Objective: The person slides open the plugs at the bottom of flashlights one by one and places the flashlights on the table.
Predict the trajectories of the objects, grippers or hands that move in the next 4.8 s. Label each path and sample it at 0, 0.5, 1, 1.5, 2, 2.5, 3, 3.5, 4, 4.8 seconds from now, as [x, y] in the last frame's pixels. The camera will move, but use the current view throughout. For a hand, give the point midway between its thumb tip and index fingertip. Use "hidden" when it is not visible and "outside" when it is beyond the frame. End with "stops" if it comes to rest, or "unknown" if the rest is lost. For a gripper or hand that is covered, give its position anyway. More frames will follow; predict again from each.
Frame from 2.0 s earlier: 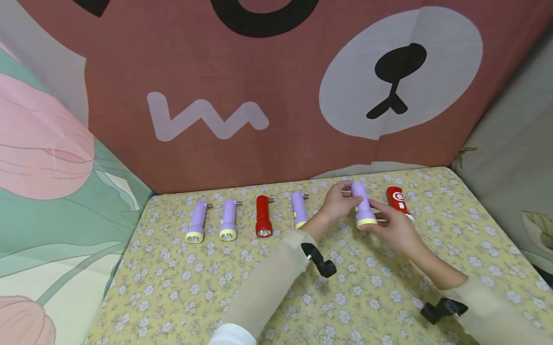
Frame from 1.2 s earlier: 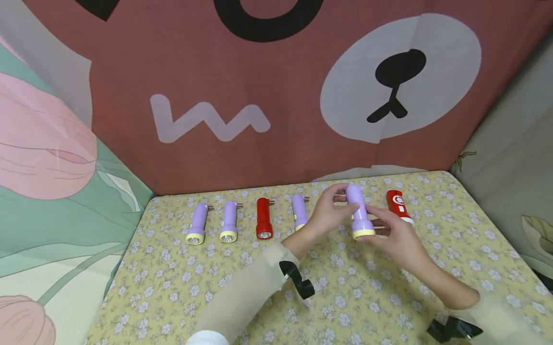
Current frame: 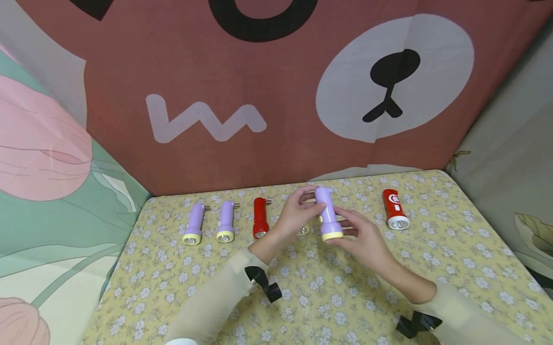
left hand: [325, 196] [323, 197] [325, 200] [327, 203] [329, 206] [331, 209] [331, 210] [330, 204] stops

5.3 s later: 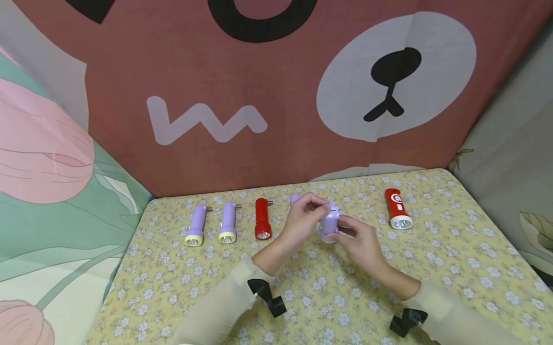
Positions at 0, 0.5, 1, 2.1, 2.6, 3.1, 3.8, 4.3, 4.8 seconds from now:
left hand: [332, 207] [333, 208] [335, 208] [336, 207] [335, 203] [336, 204] [336, 204] [335, 199] [335, 193]
right hand: [332, 227] [334, 226] [336, 225] [337, 224] [337, 222] [336, 220] [335, 222] [337, 220] [343, 220]

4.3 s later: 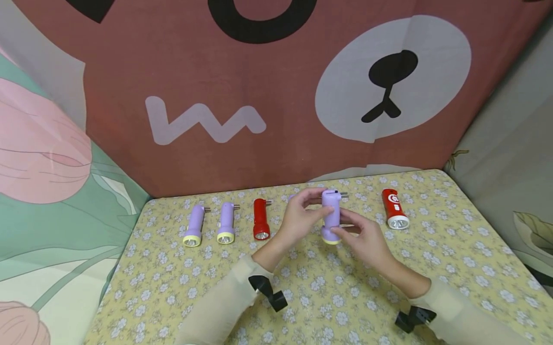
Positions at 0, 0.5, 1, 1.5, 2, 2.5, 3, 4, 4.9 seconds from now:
purple flashlight with yellow rim: [331, 217] [333, 214] [333, 211] [335, 206] [339, 200] [340, 200] [340, 203] [338, 207] [338, 208]
right hand: [335, 220] [341, 220] [341, 226] [345, 222] [349, 216] [349, 213] [349, 212] [345, 216] [344, 216]

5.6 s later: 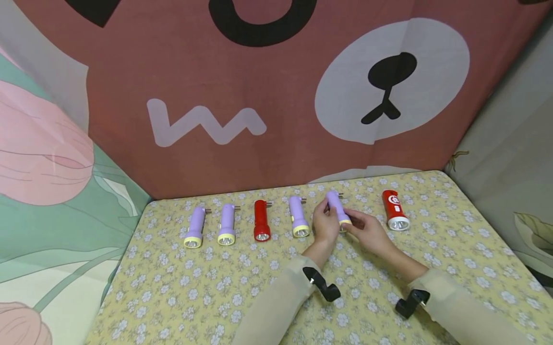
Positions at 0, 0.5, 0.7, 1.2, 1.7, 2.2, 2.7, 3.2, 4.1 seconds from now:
left hand: [333, 202] [333, 197] [336, 192] [358, 181] [379, 187] [386, 195] [395, 204] [393, 206] [395, 213]
right hand: [345, 217] [351, 214] [357, 215] [381, 214] [403, 209] [406, 211] [404, 214] [400, 215] [399, 221]

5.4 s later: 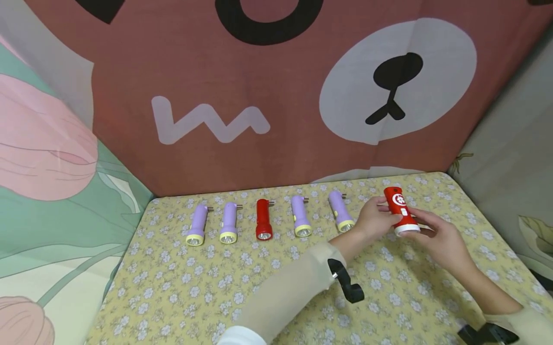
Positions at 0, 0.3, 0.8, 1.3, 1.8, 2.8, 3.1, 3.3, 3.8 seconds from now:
red flashlight with white rim and logo: [401, 211] [396, 211] [385, 214] [369, 219] [355, 223] [343, 225] stops
left hand: [400, 208] [396, 207] [382, 212] [367, 215] [348, 205] [340, 205] [343, 208] [344, 210] [344, 213]
right hand: [408, 220] [402, 221] [391, 226] [376, 229] [363, 234] [351, 229] stops

